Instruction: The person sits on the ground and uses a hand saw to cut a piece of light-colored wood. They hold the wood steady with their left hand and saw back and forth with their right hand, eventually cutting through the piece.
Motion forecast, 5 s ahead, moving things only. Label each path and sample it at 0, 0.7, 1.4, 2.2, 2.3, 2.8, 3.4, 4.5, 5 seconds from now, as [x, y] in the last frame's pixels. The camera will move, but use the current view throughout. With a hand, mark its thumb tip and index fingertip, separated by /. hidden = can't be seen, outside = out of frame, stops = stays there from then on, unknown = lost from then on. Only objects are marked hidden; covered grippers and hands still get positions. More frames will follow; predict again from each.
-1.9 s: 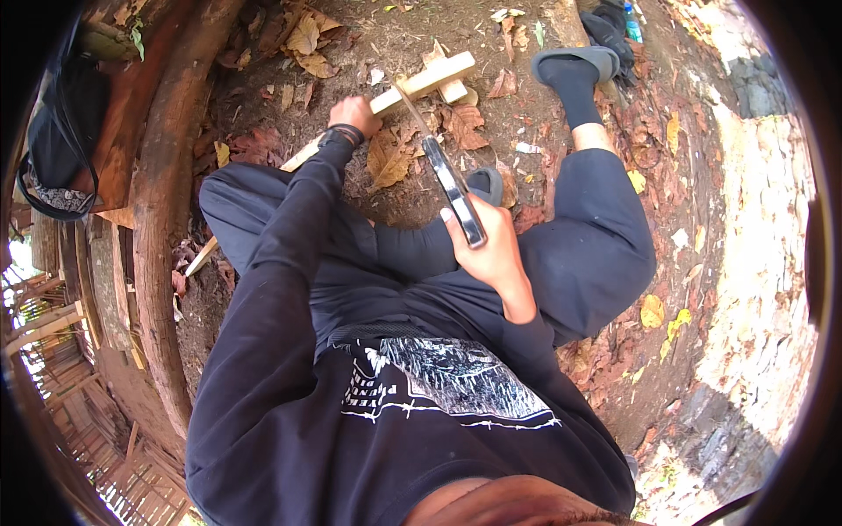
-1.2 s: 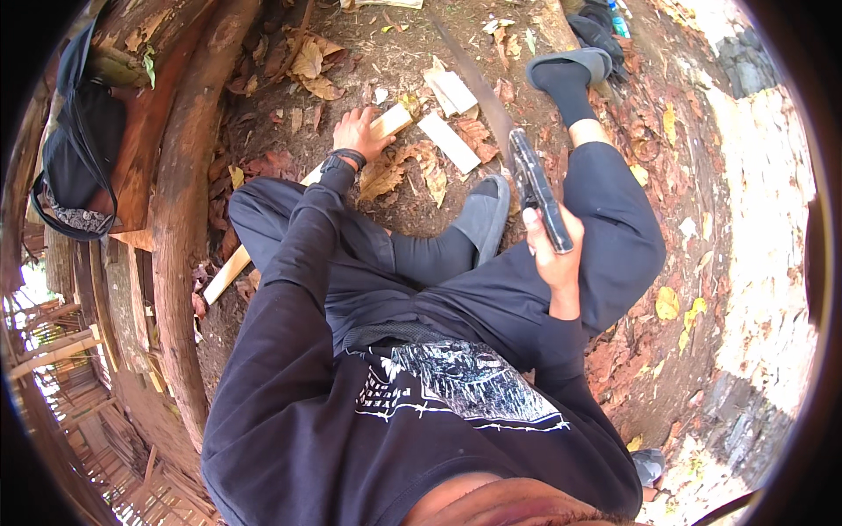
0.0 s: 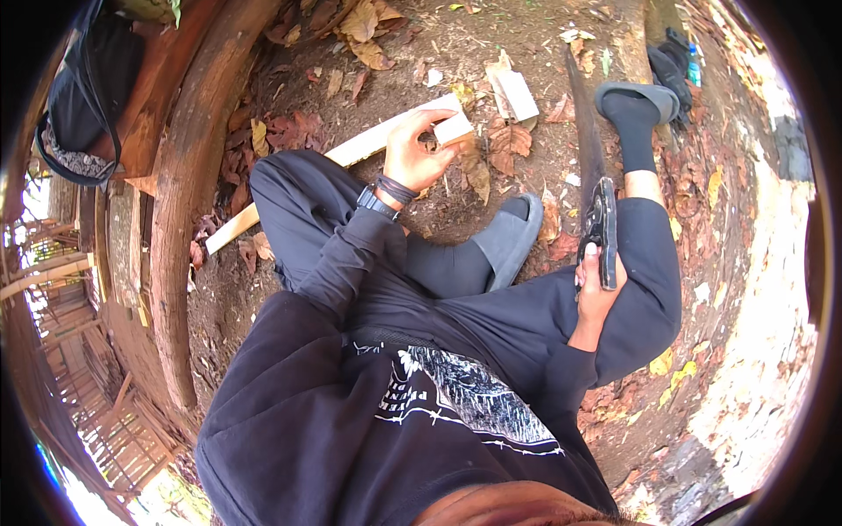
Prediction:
short light wood piece: [453, 129] [445, 122] [414, 142] outside outside outside outside outside outside
short light wood piece: hidden hidden hidden outside outside outside [515, 23] outside outside
left hand: [462, 146]/[453, 115] [454, 136]/[440, 120] [402, 111]/[397, 97] [476, 3]/outside [472, 1]/outside outside [521, 29]/outside outside outside
right hand: [590, 246]/[589, 251] [583, 240]/[583, 251] [582, 242]/[580, 248] [572, 250]/[574, 258] [573, 253]/[575, 258] [573, 250]/[577, 256] [578, 253]/[581, 251] [577, 253]/[580, 266] [575, 257]/[577, 267]

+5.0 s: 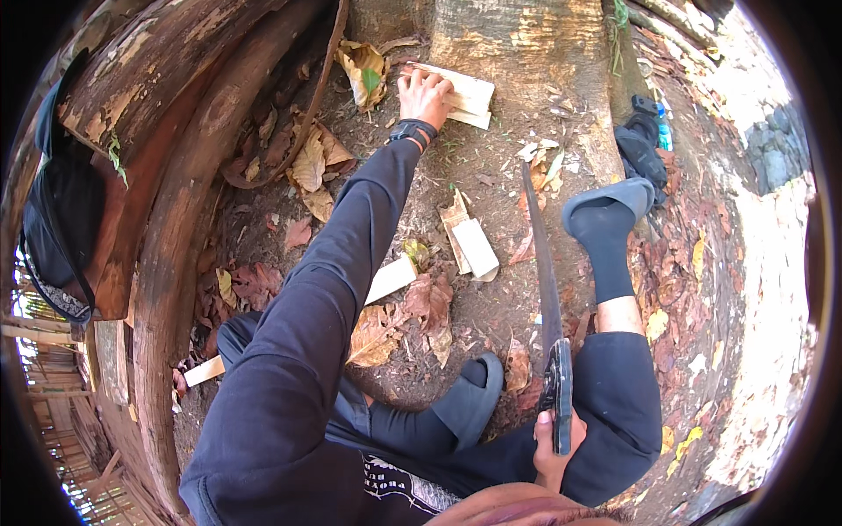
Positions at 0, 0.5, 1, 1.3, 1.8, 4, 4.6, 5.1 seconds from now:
hand saw with black handle: [551, 322] [548, 324] [533, 374] [523, 391] [581, 378] [559, 387] [564, 368] [582, 352]
long light wooden plank: [382, 283] [382, 283] [382, 283] [382, 283] [382, 283] hidden [324, 328] [337, 314]
left hand: [451, 107]/[450, 90] [390, 182]/[380, 159] [155, 347]/[140, 334] [133, 386]/[120, 376] [94, 238]/[97, 211] [454, 264]/[446, 216] [458, 269]/[443, 217] [446, 254]/[426, 214]
right hand: [541, 414]/[545, 419] [538, 411]/[541, 415] [515, 430]/[525, 427] [522, 446]/[528, 441] [561, 424]/[565, 425] [559, 416]/[559, 417] [545, 419]/[548, 420] [557, 423]/[558, 424]

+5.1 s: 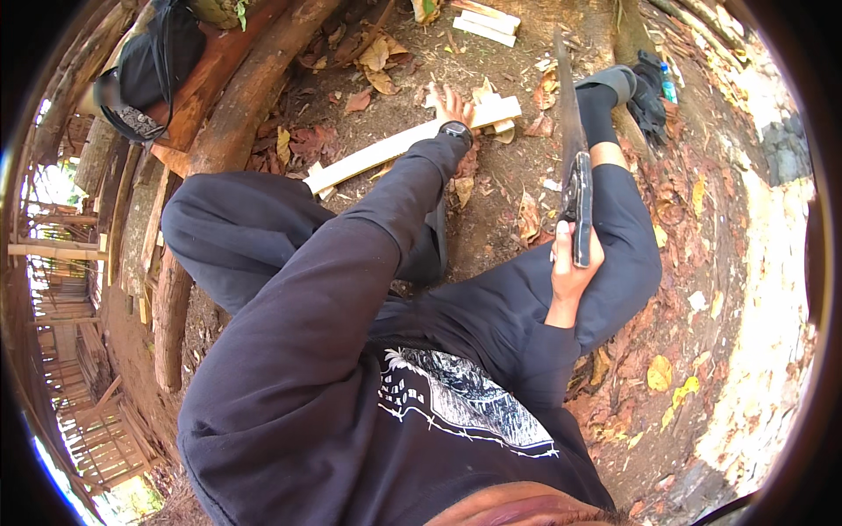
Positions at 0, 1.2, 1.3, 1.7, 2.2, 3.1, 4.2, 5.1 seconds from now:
hand saw with black handle: [575, 155] [511, 168] [496, 162] [497, 176] [483, 151] [505, 225] [510, 226] [490, 177]
left hand: [478, 133]/[466, 102] [464, 141]/[444, 124] [462, 145]/[441, 130] [456, 143]/[444, 129] [457, 143]/[445, 131] [452, 144]/[442, 133] [454, 141]/[444, 132] [454, 138]/[444, 113]
right hand: [562, 225]/[564, 232] [517, 235]/[524, 241] [506, 226]/[509, 230] [503, 235]/[507, 242] [485, 208]/[494, 218] [507, 293]/[513, 301] [510, 291]/[517, 297] [490, 242]/[497, 250]

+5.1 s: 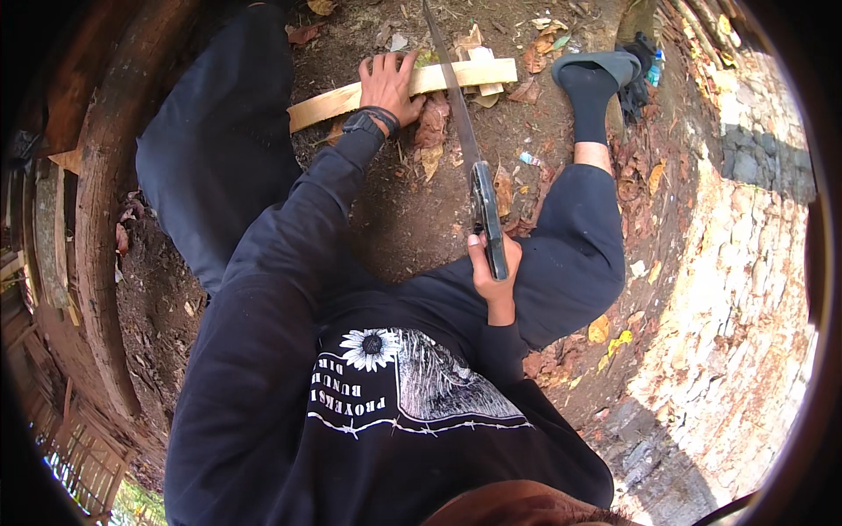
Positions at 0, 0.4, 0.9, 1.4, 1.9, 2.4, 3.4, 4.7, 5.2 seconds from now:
hand saw with black handle: [475, 158] [471, 160] [471, 161] [472, 162] [472, 162] [470, 169] [473, 160] [472, 137] [476, 158]
long light wooden plank: [331, 103] [347, 98] [347, 98] [347, 98] [347, 98] [347, 98] [336, 108] [325, 93] [357, 77]
dry orange-brown leaf: hidden [348, 134] [366, 138] [353, 139] [338, 141] stops
dry reddish-brown leaf: [432, 121] [426, 115] [354, 175] [306, 160] hidden hidden [303, 157] stops
small yellow-green leaf: [425, 58] [425, 58] [425, 58] [425, 58] [410, 47] [375, 51] [302, 67] stops
left hand: [419, 89]/[412, 57] [418, 139]/[429, 113] [359, 185]/[351, 167] [388, 179]/[360, 157] [412, 50]/[407, 43] [314, 40]/[303, 29] [409, 70]/[394, 91] [396, 44]/[388, 51] [468, 134]/[478, 105]

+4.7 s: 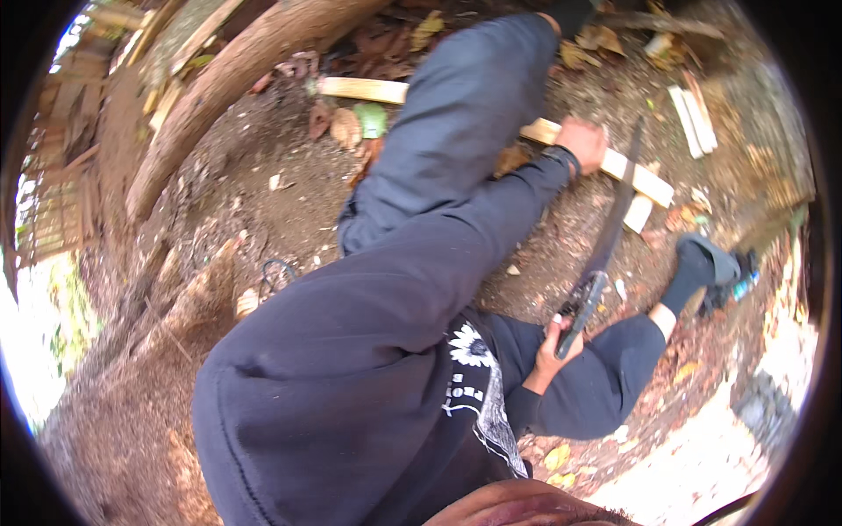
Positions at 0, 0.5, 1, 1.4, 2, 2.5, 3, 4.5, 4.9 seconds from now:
hand saw with black handle: [605, 250] [601, 267] [623, 291] [664, 334] [655, 322] [652, 320] [629, 279] [619, 233] [607, 268]
long light wooden plank: [533, 129] [568, 142] [568, 142] [568, 142] [570, 137] [569, 142] [535, 128] stops
left hand: [605, 142]/[594, 140] [597, 244]/[619, 230] [615, 234]/[625, 220] [627, 222]/[639, 208] [628, 219]/[661, 174] [633, 220]/[659, 185] [606, 142]/[590, 141] [611, 144]/[589, 151] [612, 150]/[591, 157]
right hand: [556, 316]/[559, 324] [560, 323]/[560, 335] [578, 361]/[573, 363] [608, 386]/[604, 390] [599, 379]/[600, 379] [593, 378]/[595, 381] [591, 336]/[588, 342] [582, 290]/[579, 303] [574, 319]/[570, 327]

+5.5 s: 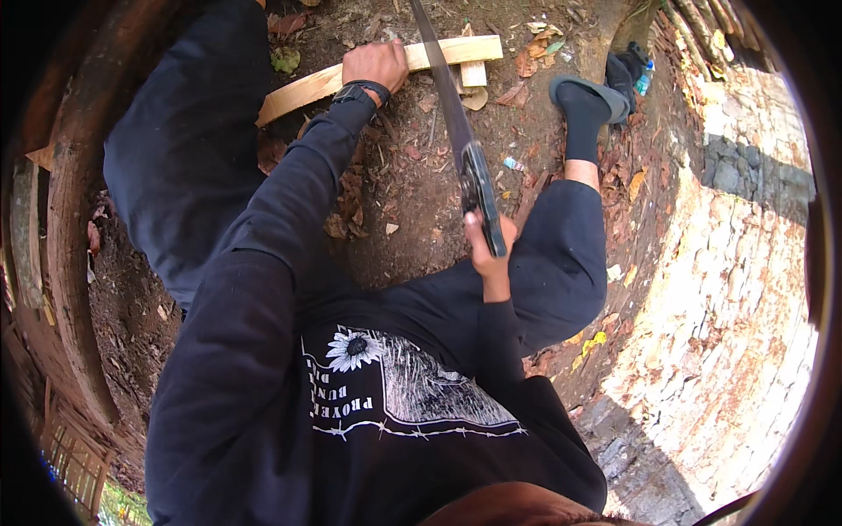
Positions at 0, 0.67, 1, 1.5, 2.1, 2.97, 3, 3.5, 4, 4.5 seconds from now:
hand saw with black handle: [464, 142] [452, 101] [476, 196] [477, 188] [454, 127] [458, 154] [450, 129] [460, 158] [474, 208] [457, 156]
left hand: [397, 38]/[383, 61] [397, 35]/[384, 55] [387, 35]/[376, 53] [380, 27]/[365, 44] [385, 30]/[374, 50] [392, 46]/[379, 65] [394, 45]/[380, 64] [398, 47]/[384, 68] [390, 44]/[377, 64] [381, 34]/[369, 52]
right hand: [467, 213]/[473, 223] [458, 180]/[465, 192] [481, 268]/[483, 271] [481, 255]/[488, 264] [456, 199]/[462, 210] [459, 228]/[464, 234] [452, 207]/[459, 215] [462, 232]/[468, 241] [478, 277]/[482, 283] [462, 237]/[470, 246]

